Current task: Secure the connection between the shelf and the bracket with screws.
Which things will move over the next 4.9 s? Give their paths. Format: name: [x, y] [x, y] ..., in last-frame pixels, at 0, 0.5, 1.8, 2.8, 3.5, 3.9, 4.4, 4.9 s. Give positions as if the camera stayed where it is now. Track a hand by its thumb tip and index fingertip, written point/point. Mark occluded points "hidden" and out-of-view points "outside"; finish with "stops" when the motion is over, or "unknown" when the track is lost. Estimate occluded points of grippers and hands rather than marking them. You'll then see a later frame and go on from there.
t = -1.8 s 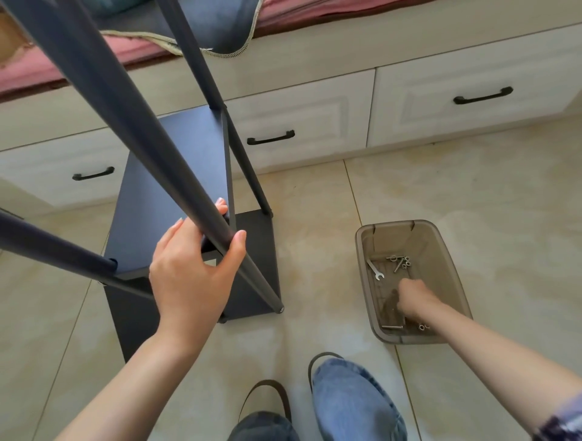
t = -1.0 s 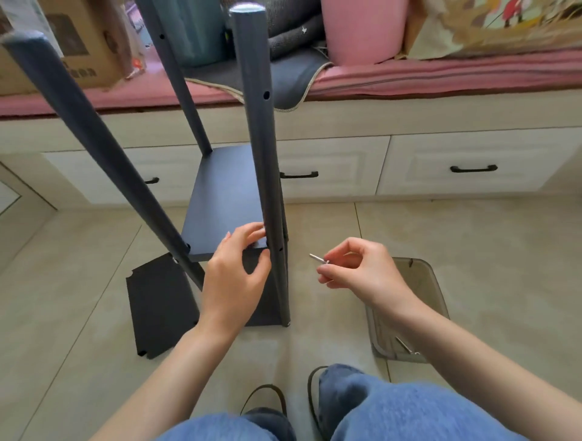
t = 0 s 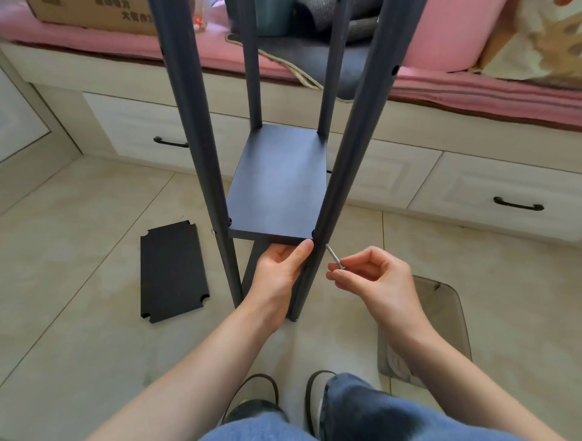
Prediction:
left hand: [309, 239]/[311, 234] [309, 236]/[315, 235] [311, 228]/[319, 224] [307, 230]/[316, 228] [307, 239]/[314, 236] [308, 238]/[318, 237] [309, 233]/[319, 232] [313, 233]/[323, 232]
right hand: [333, 274]/[342, 268] [328, 266]/[338, 262] [324, 255]/[334, 253] [324, 251]/[332, 252] [324, 259]/[330, 254] [327, 258]/[327, 256] [329, 260]/[334, 253] [331, 254]/[332, 253]

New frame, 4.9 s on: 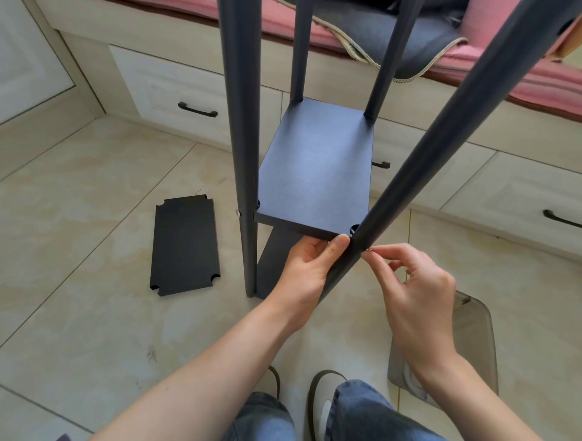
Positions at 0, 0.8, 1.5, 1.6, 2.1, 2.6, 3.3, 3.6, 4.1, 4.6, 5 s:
left hand: [348, 229]/[359, 230] [348, 232]/[357, 234] [348, 216]/[362, 237] [345, 217]/[361, 235] [350, 217]/[368, 232] [354, 219]/[375, 232] [356, 212]/[371, 230] [357, 212]/[373, 229] [354, 217]/[373, 227] [353, 219]/[368, 231] [347, 215]/[366, 231]
right hand: [365, 256]/[367, 254] [366, 259]/[372, 255] [366, 258]/[375, 256] [367, 258]/[373, 256] [372, 257]/[375, 256] [371, 259]/[378, 258] [374, 251]/[375, 250] [373, 251]/[375, 249] [370, 252]/[373, 251] [366, 256]/[373, 256] [363, 257]/[368, 256]

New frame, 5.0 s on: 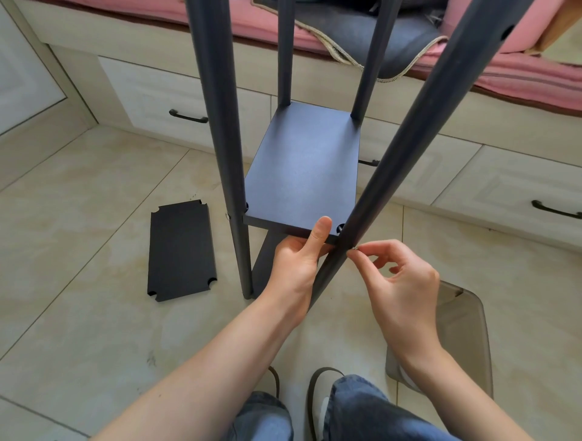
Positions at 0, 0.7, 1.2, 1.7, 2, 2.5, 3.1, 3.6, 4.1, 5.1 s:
dark metal shelf rack: [305, 166] [304, 166] [305, 166] [303, 164] [306, 167] [310, 164] [302, 159] [297, 161] [297, 160] [319, 172]
left hand: [331, 213]/[350, 228] [328, 215]/[348, 230] [331, 213]/[351, 233] [324, 220]/[339, 233] [326, 220]/[335, 231] [325, 212]/[334, 224] [314, 203]/[325, 214] [316, 204]/[322, 217] [316, 204]/[325, 220] [321, 221]/[327, 233]
right hand: [350, 253]/[355, 253] [353, 252]/[356, 250] [354, 253]/[358, 249] [345, 252]/[353, 250] [348, 247]/[353, 249] [349, 244]/[354, 244] [335, 246]/[344, 213] [334, 246]/[335, 219] [333, 248]/[334, 223] [337, 259]/[340, 230]

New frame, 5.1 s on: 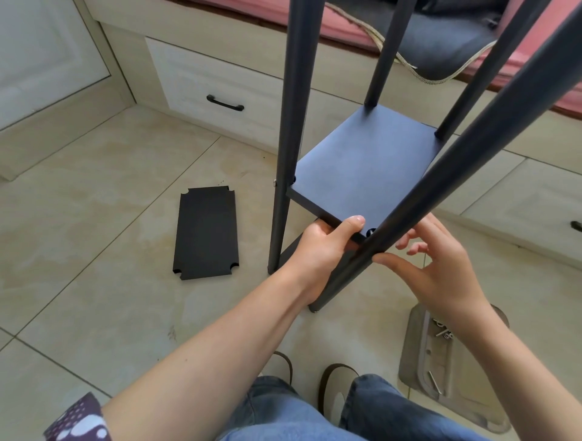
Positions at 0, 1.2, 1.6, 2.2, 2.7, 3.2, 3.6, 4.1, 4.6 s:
dark metal shelf rack: [366, 168] [371, 158] [374, 158] [361, 160] [360, 154] [372, 158] [386, 158] [403, 160] [419, 167]
left hand: [360, 217]/[364, 230] [363, 198]/[368, 211] [371, 202]/[377, 208] [360, 210]/[365, 213] [371, 252]/[380, 206] [374, 240]/[385, 200] [371, 241]/[391, 196] [374, 247]/[394, 212] [392, 245]/[407, 205]
right hand: [376, 256]/[381, 227] [371, 246]/[382, 217] [378, 240]/[391, 213] [365, 243]/[391, 198] [362, 242]/[386, 199] [400, 193]/[372, 199] [381, 195]/[369, 201] [457, 280]/[442, 280] [431, 356]/[426, 351]

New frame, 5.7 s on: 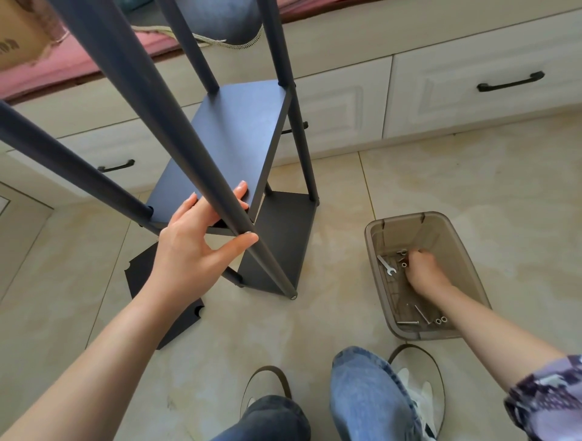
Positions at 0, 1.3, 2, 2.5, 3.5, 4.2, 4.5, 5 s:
dark metal shelf rack: [226, 150] [105, 231] [105, 271] [122, 283] [140, 296] [130, 298] stops
small silver nut: hidden [254, 265] [146, 294] [140, 323] hidden hidden hidden hidden
left hand: [254, 233]/[244, 193] [130, 294]/[112, 260] [105, 336]/[100, 325] [118, 349]/[116, 338] [138, 376]/[132, 360] [125, 372]/[133, 358] [121, 371]/[128, 358] [122, 370]/[128, 357]
right hand: [416, 267]/[413, 261] [252, 268]/[254, 260] [146, 295]/[148, 296] [141, 324]/[139, 326] [148, 352]/[145, 354] [146, 354]/[142, 359] [143, 355]/[141, 360] [141, 354]/[146, 358]

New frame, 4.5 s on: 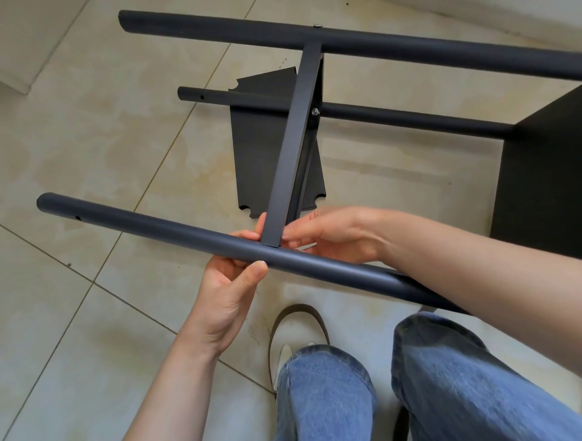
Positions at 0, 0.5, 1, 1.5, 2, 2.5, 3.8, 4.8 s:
right hand: [273, 236]/[277, 248] [269, 233]/[283, 248] [273, 238]/[286, 250] [276, 242]/[286, 253] [274, 240]/[279, 252] [275, 239]/[278, 250] [277, 241]/[272, 250] [283, 215]/[281, 218]

